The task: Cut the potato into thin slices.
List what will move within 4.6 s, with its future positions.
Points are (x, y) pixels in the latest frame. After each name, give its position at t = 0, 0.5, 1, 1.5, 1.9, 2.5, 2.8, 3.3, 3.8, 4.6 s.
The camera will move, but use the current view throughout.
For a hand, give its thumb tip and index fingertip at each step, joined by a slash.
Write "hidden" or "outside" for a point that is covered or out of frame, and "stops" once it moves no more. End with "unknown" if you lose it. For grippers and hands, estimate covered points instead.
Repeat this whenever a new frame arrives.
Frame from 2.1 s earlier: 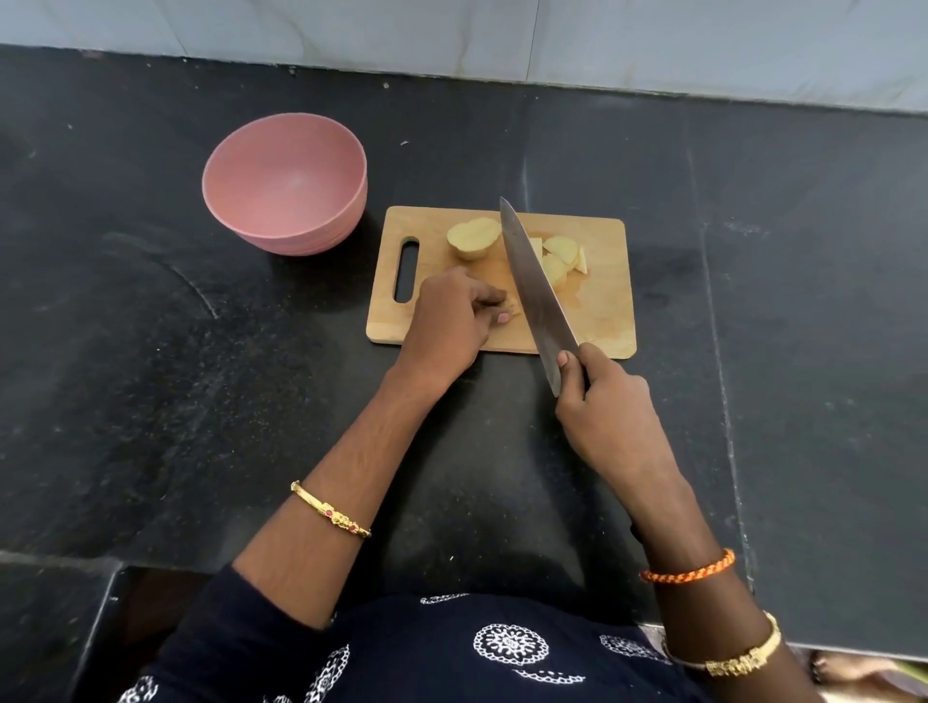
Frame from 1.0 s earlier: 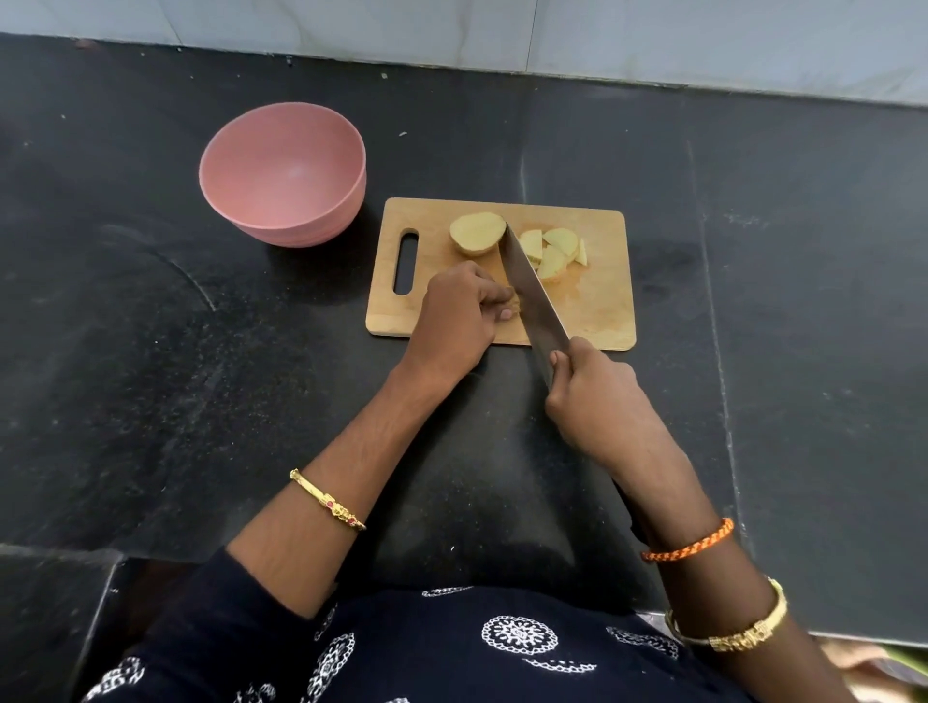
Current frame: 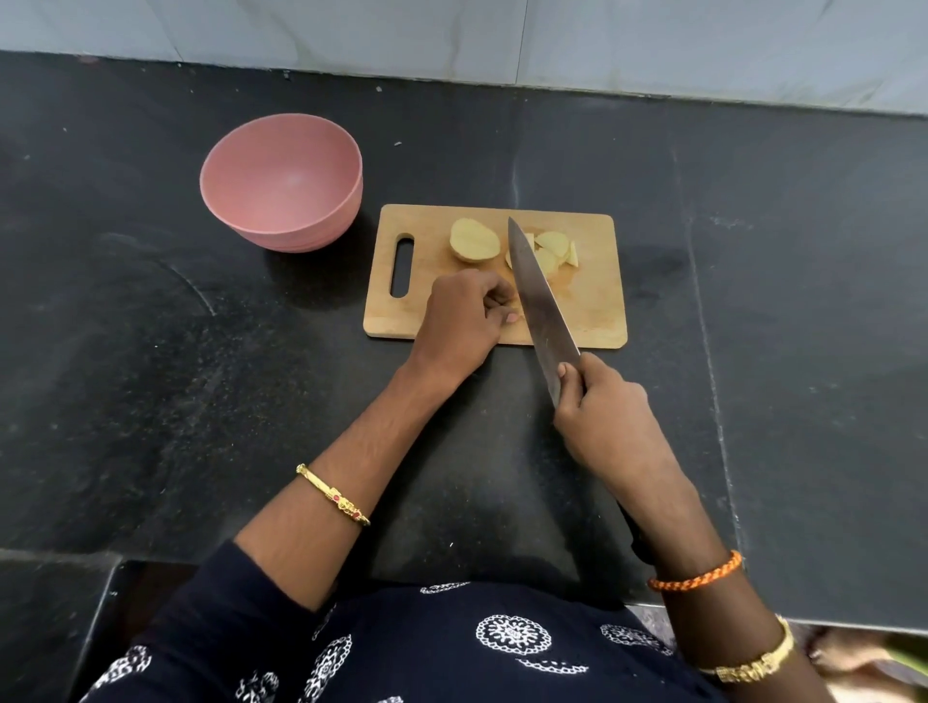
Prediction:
large kitchen knife with black handle: (554, 341) (552, 344) (569, 338) (545, 335) (544, 335) (540, 351) (580, 321) (607, 319) (602, 335) (591, 340)
bunch of potato slices: (550, 252) (550, 252) (550, 252) (550, 252) (550, 252) (550, 252) (550, 252) (559, 243) (513, 251) (513, 251)
pile of chopped potato pieces: (515, 307) (507, 304) (514, 303) (511, 311) (513, 304) (514, 306) (559, 284) stops
left hand: (511, 306)/(514, 286) (512, 305)/(494, 268) (509, 305)/(494, 269) (505, 301)/(486, 254) (501, 296)/(490, 238) (505, 297)/(478, 256) (512, 265)/(519, 263) (565, 260)/(535, 256) (551, 300)/(547, 268) (552, 292)/(544, 273)
right hand: (557, 359)/(556, 382) (555, 364)/(560, 393) (577, 366)/(592, 405) (549, 359)/(551, 379) (544, 361)/(547, 384) (548, 376)/(555, 401) (583, 334)/(591, 375) (615, 329)/(611, 369) (610, 347)/(614, 386) (604, 361)/(613, 386)

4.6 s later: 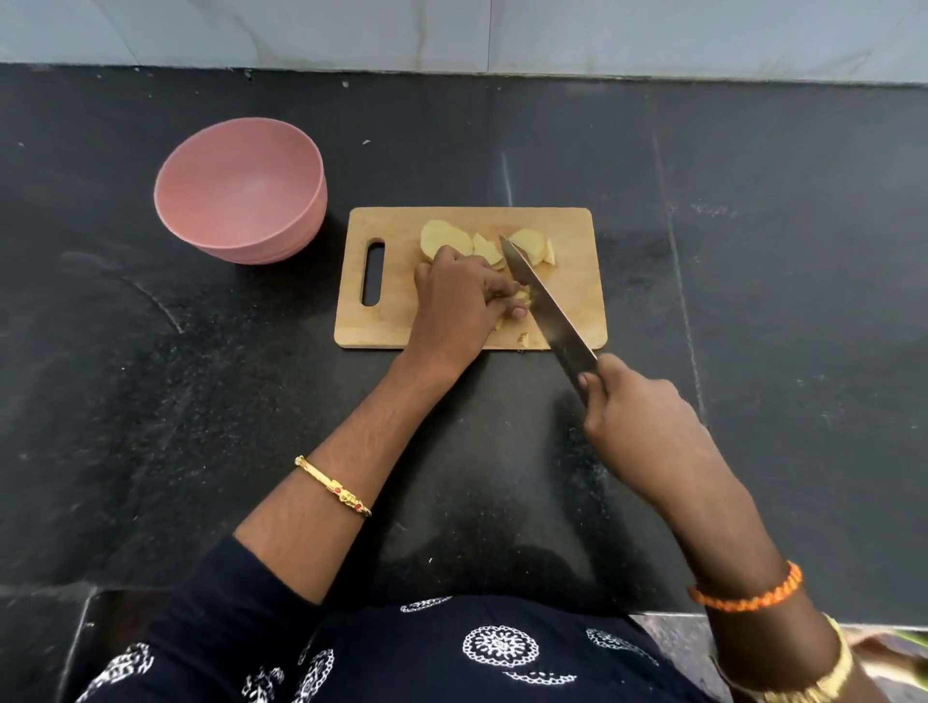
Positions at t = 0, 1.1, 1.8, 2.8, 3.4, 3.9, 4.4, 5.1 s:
large kitchen knife with black handle: (568, 344) (579, 339) (544, 333) (542, 324) (542, 329) (536, 334) (578, 325) (602, 299)
left hand: (528, 293)/(519, 273) (520, 288)/(514, 274) (516, 286)/(514, 278) (502, 293)/(491, 279) (505, 293)/(484, 272) (505, 291)/(482, 266) (496, 262)/(511, 254) (546, 257)/(558, 236)
right hand: (582, 365)/(592, 390) (591, 362)/(604, 397) (554, 357)/(565, 376) (544, 348)/(552, 366) (547, 345)/(553, 369) (544, 364)/(554, 376) (587, 347)/(595, 382) (608, 309)/(613, 350)

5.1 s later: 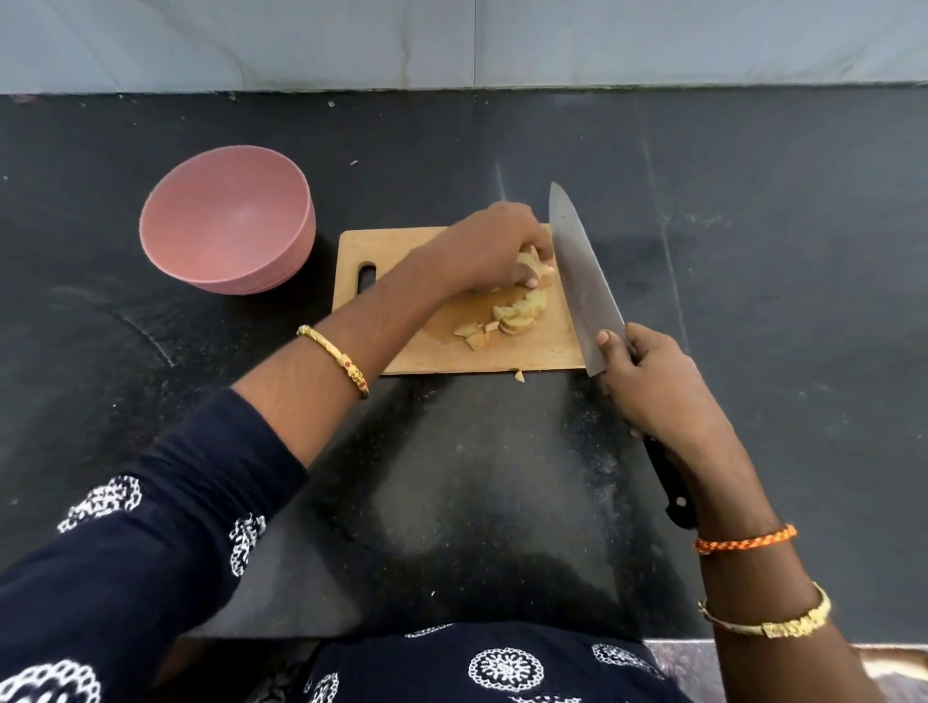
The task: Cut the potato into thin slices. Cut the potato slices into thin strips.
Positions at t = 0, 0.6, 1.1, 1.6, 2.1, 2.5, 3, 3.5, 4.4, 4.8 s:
large kitchen knife with black handle: (597, 319) (615, 321) (607, 319) (603, 325) (578, 323) (576, 338) (575, 306) (567, 304) (563, 315) (557, 328)
left hand: (540, 275)/(552, 253) (552, 255)/(535, 254) (546, 242)/(539, 244) (521, 274)/(522, 242) (531, 280)/(524, 250) (530, 277)/(530, 273) (513, 276)/(510, 201) (516, 274)/(502, 200) (507, 271)/(501, 211) (510, 264)/(494, 221)
right hand: (605, 329)/(610, 370) (619, 332)/(625, 373) (611, 332)/(617, 371) (607, 341)/(619, 384) (584, 342)/(587, 372) (592, 374)/(601, 383) (583, 325)/(590, 350) (569, 321)/(571, 339) (570, 337)/(579, 359) (571, 360)/(575, 364)

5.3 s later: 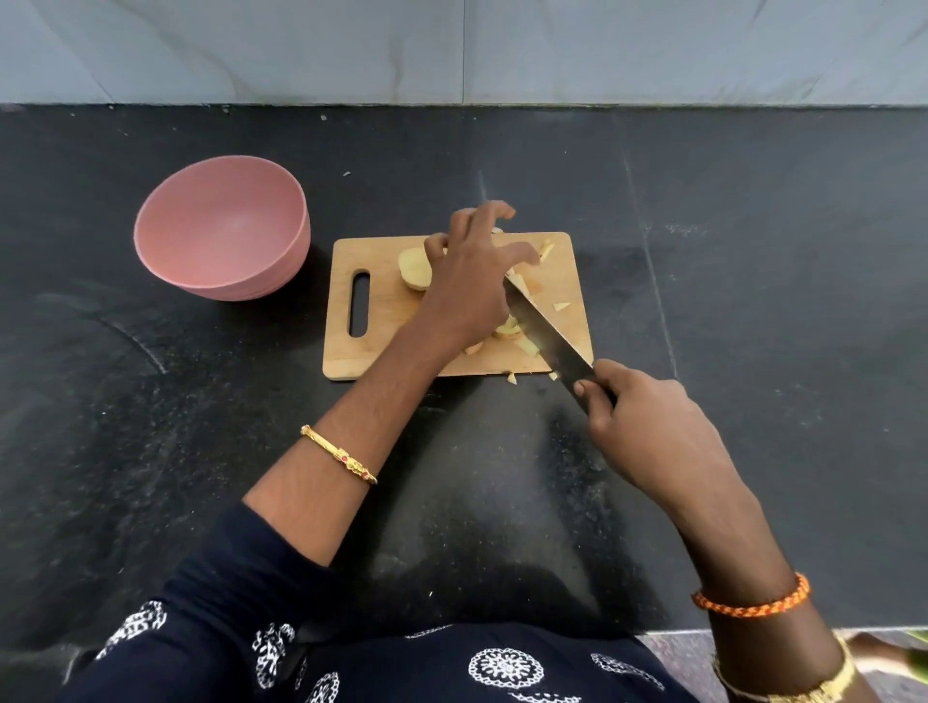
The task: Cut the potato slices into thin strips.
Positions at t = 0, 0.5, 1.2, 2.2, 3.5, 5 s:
large kitchen knife with black handle: (564, 358) (590, 349) (584, 300) (585, 301) (587, 289) (572, 312)
left hand: (487, 282)/(534, 252) (461, 246)/(488, 222) (531, 264)/(535, 259) (540, 370)/(544, 348) (495, 249)/(501, 247) (507, 260)/(513, 251)
right hand: (582, 373)/(594, 402) (600, 360)/(626, 399) (584, 303)/(574, 331) (585, 299)/(571, 321) (597, 301)/(595, 325) (578, 331)/(573, 351)

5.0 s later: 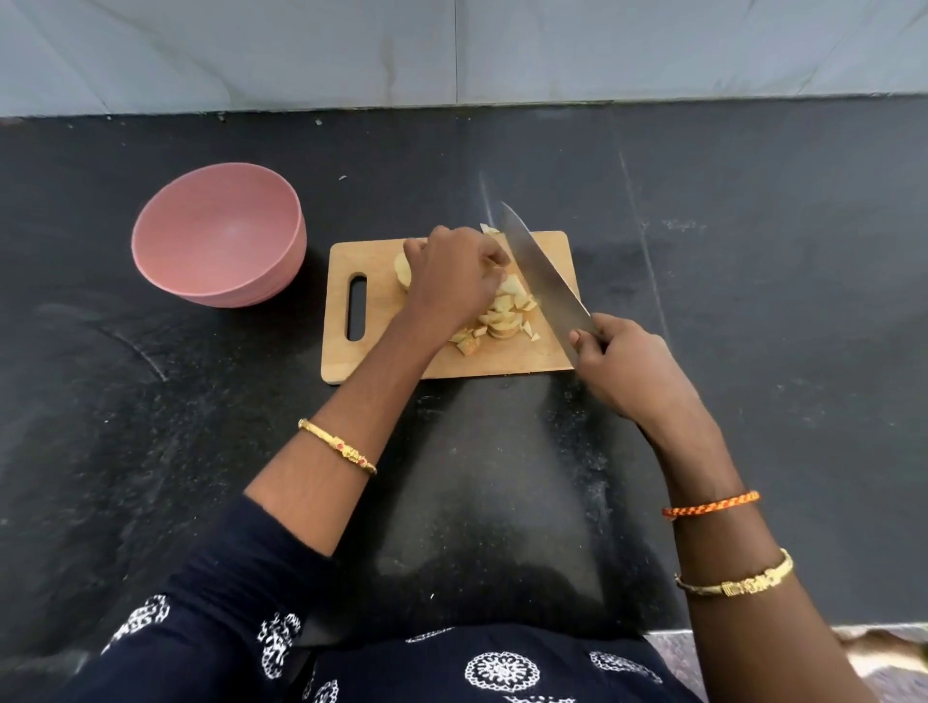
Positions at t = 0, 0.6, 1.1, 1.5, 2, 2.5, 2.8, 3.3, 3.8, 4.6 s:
large kitchen knife with black handle: (568, 312) (560, 311) (551, 312) (560, 332) (570, 316) (552, 327) (584, 314) (554, 314) (581, 304) (516, 323)
potato half: (405, 270) (405, 270) (405, 270) (405, 270) (419, 271) (431, 272) (407, 265) (421, 279) (403, 275) (373, 267)
bunch of potato slices: (463, 283) (463, 283) (463, 283) (463, 283) (463, 283) (463, 283) (463, 283) (463, 283) (469, 278) (395, 252)
pile of chopped potato pieces: (502, 316) (502, 316) (502, 316) (502, 316) (502, 316) (502, 316) (502, 316) (502, 316) (502, 316) (470, 310)
left hand: (502, 260)/(508, 251) (510, 271)/(509, 270) (509, 268)/(508, 264) (509, 262)/(502, 259) (495, 245)/(503, 246) (454, 274)/(434, 236) (428, 249)/(420, 230) (446, 267)/(444, 276) (496, 279)/(463, 261) (414, 244)/(395, 248)
right hand: (574, 330)/(570, 350) (564, 329)/(560, 338) (555, 334)/(555, 340) (574, 362)/(568, 363) (577, 337)/(582, 360) (559, 348)/(564, 368) (593, 335)/(606, 368) (565, 333)/(570, 358) (588, 326)/(593, 357) (537, 351)/(531, 351)

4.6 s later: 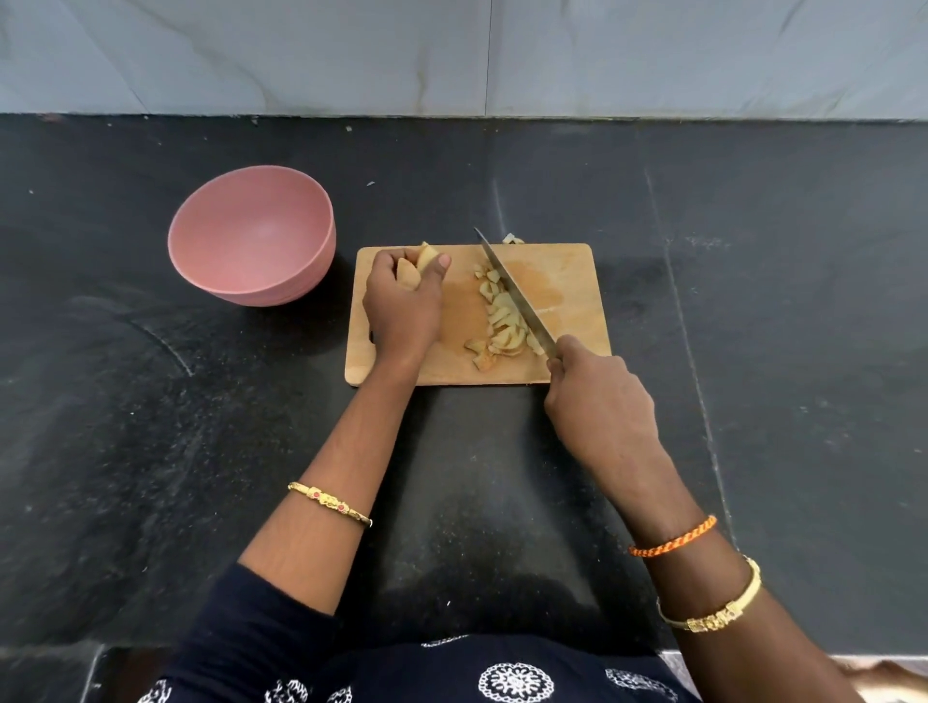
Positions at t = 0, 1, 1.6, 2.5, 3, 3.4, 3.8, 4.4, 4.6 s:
large kitchen knife with black handle: (541, 333) (507, 342) (583, 336) (576, 329) (578, 340) (578, 340) (570, 333) (611, 315) (615, 317)
potato half: (409, 272) (403, 289) (361, 275) (407, 283) (381, 297) (371, 301) (451, 303) (495, 325) (510, 332)
bunch of potato slices: (428, 258) (418, 269) (415, 273) (412, 279) (391, 279) (384, 281) (478, 294) (524, 303) (520, 299)
pile of chopped potato pieces: (505, 319) (460, 321) (472, 331) (472, 331) (473, 333) (442, 304) stops
left hand: (443, 251)/(424, 254) (433, 272)/(416, 259) (366, 284)/(353, 274) (418, 282)/(406, 281) (404, 277)/(397, 285) (399, 278)/(393, 282) (497, 298)/(479, 287) (528, 314)/(523, 294) (541, 311)/(523, 276)
right hand: (561, 362)/(555, 362) (519, 376)/(519, 385) (593, 367)/(591, 374) (582, 356)/(585, 336) (465, 379)/(497, 336) (428, 333)/(460, 292) (559, 361)/(587, 332) (624, 333)/(616, 332) (631, 340)/(621, 336)

